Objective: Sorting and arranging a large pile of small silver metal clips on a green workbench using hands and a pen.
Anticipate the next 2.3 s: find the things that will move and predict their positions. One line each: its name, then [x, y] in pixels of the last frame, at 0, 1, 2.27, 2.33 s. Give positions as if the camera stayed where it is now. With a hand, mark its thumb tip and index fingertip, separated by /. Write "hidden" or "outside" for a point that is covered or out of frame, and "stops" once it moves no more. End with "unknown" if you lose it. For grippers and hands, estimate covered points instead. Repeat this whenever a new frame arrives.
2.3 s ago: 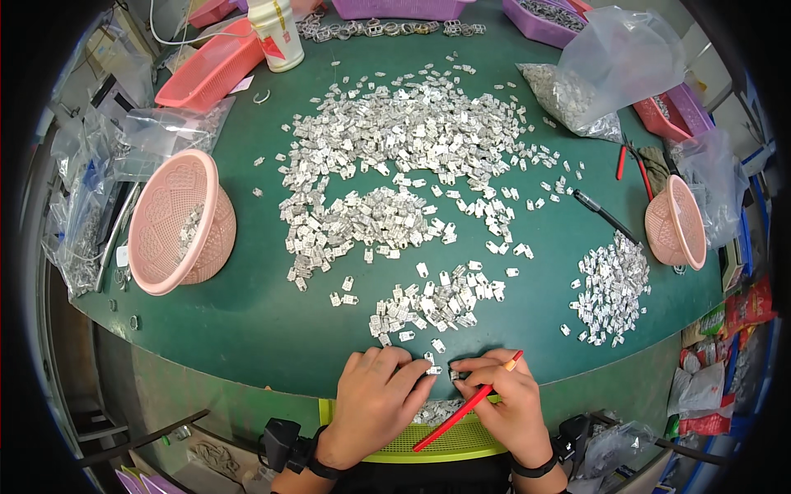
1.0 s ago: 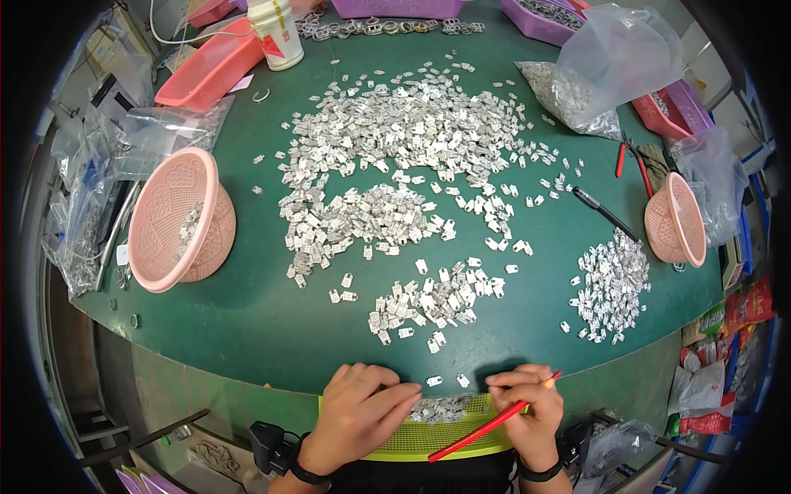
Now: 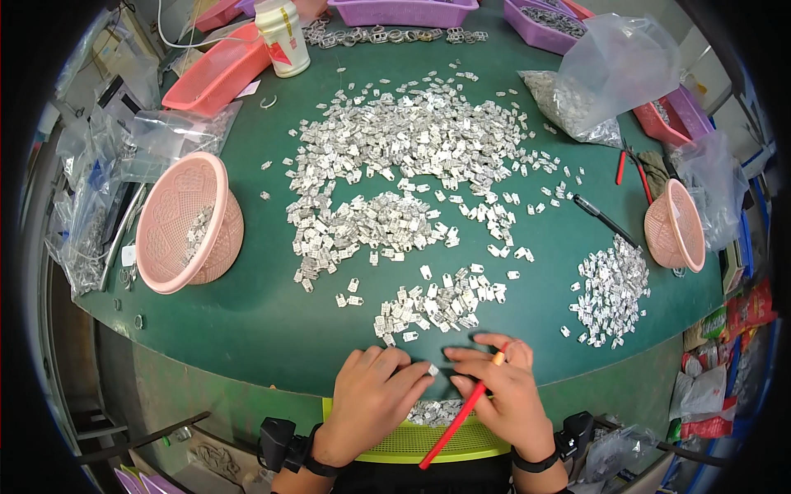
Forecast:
red grease pencil: [463, 411] [472, 400] [544, 405] [543, 404]
left hand: [423, 385]/[425, 365] [430, 413]/[434, 403] [449, 391]/[451, 378] [449, 390]/[452, 378]
right hand: [456, 379]/[457, 367] [466, 378]/[478, 382] [479, 378]/[497, 382] [480, 378]/[498, 383]

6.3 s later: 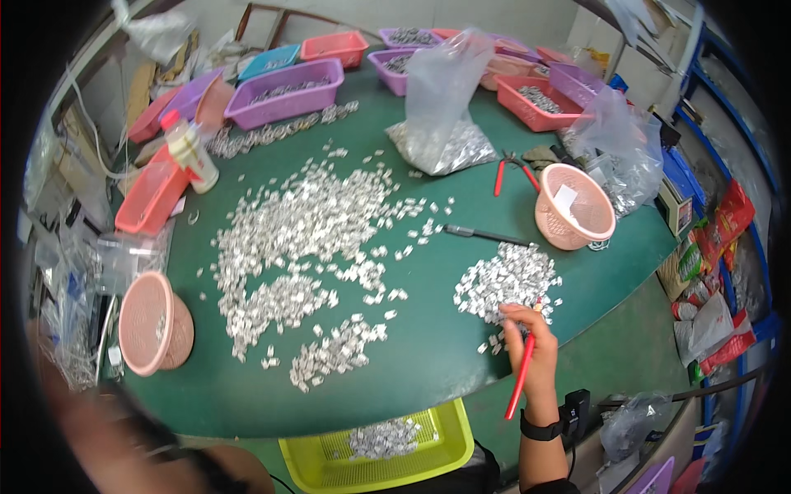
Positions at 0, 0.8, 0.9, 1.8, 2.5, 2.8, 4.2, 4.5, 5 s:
red grease pencil: [522, 374] [539, 304] [550, 321] [382, 277] [396, 411] [400, 425] [462, 415] [455, 404] [434, 422]
heap of silver metal clips: [303, 216] [303, 216] [303, 216] [316, 226] [337, 318] [330, 325] [327, 332] stops
left hand: [83, 425]/[57, 313] [523, 310]/[516, 264] [517, 312]/[512, 266] [327, 237]/[309, 213] [342, 377]/[346, 356] [341, 406]/[346, 388] [379, 420]/[372, 408] [382, 422]/[379, 412] [357, 423]/[353, 414]
right hand: [502, 324]/[507, 312] [519, 301]/[540, 268] [525, 312]/[549, 274] [372, 263]/[380, 237] [378, 397]/[366, 381] [388, 409]/[378, 400] [408, 404]/[406, 388] [403, 399]/[408, 391] [400, 406]/[404, 401]

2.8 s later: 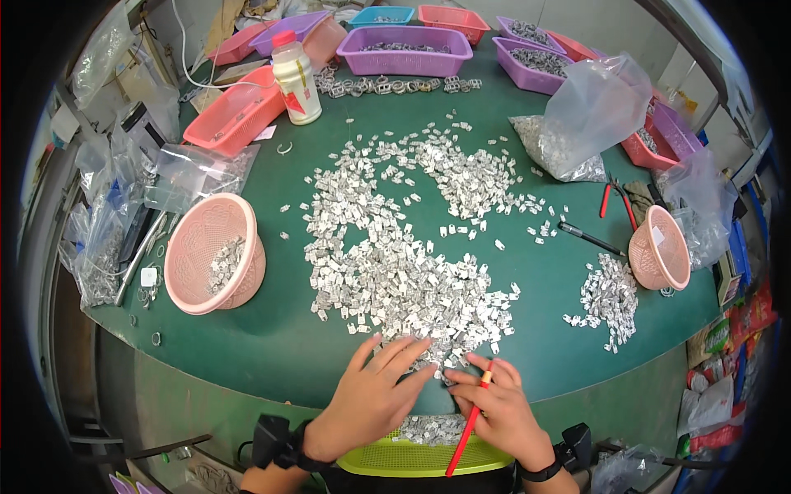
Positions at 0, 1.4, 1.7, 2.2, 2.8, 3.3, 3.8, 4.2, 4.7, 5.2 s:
red grease pencil: [471, 420] [542, 420] [535, 408] [513, 423] [489, 429] [489, 432] [494, 433] [500, 432] [523, 439] [495, 445]
small silver metal clip: hidden hidden hidden [432, 387] [440, 392] [436, 398] [439, 400] stops
left hand: [416, 390]/[428, 373] [448, 411]/[448, 398] [450, 413]/[452, 403] [425, 411]/[428, 401] [435, 401]/[433, 392] [425, 416]/[428, 409] [426, 415]/[432, 404] stops
right hand: [461, 401]/[457, 391] [489, 400]/[492, 384] [483, 395]/[490, 387] [479, 401]/[486, 397] [459, 411]/[466, 405] [464, 417]/[467, 408] [464, 417]/[470, 409] [462, 419]/[474, 409] [462, 415]/[470, 388] [442, 418]/[458, 414]

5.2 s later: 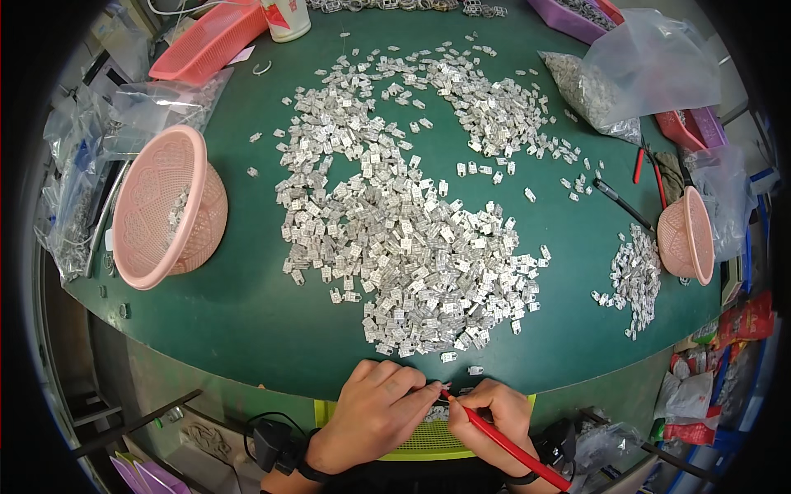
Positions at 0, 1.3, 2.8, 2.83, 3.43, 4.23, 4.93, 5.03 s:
red grease pencil: [504, 442] [504, 408] [551, 408] [551, 408] [560, 400] [505, 390] [554, 412] [563, 415]
small silver metal clip: [476, 370] [470, 373] [478, 371] [479, 371] [479, 371] [556, 340] stops
small silver metal clip: [449, 357] [449, 357] hidden hidden hidden [454, 366] [457, 373] [456, 373]
small silver metal clip: hidden hidden hidden hidden hidden [476, 340] [483, 376] [483, 376]
left hand: [426, 400]/[437, 385] [440, 407]/[446, 402] [470, 384]/[469, 375] [470, 384]/[470, 375] [468, 383]/[468, 377] [445, 376]/[444, 362] [449, 388]/[447, 377] [450, 393]/[449, 381]
right hand: [445, 404]/[465, 402] [476, 381]/[486, 377] [495, 378]/[514, 380] [493, 378]/[513, 380] [500, 375]/[517, 381] [476, 354]/[491, 349] [532, 380]/[524, 362] [545, 378]/[528, 350]

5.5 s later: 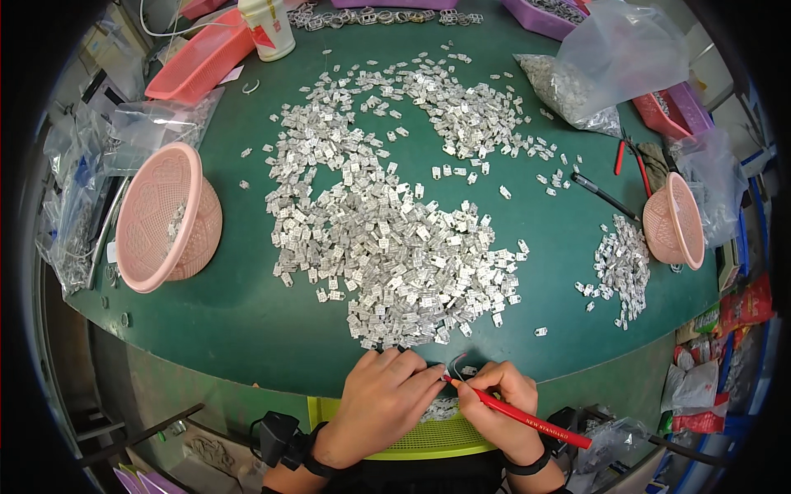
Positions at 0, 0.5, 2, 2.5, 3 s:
red grease pencil: [517, 414] [550, 391] [518, 363] [521, 395] [503, 389]
small silver metal clip: hidden hidden [495, 317] [492, 343] [483, 354]
left hand: [437, 387]/[440, 370] [437, 384]/[438, 372] [448, 388]/[454, 379] outside unknown
right hand: [456, 387]/[474, 389] [498, 379]/[512, 378] [503, 327]/[514, 320] [502, 363]/[532, 373] [487, 362]/[511, 370]

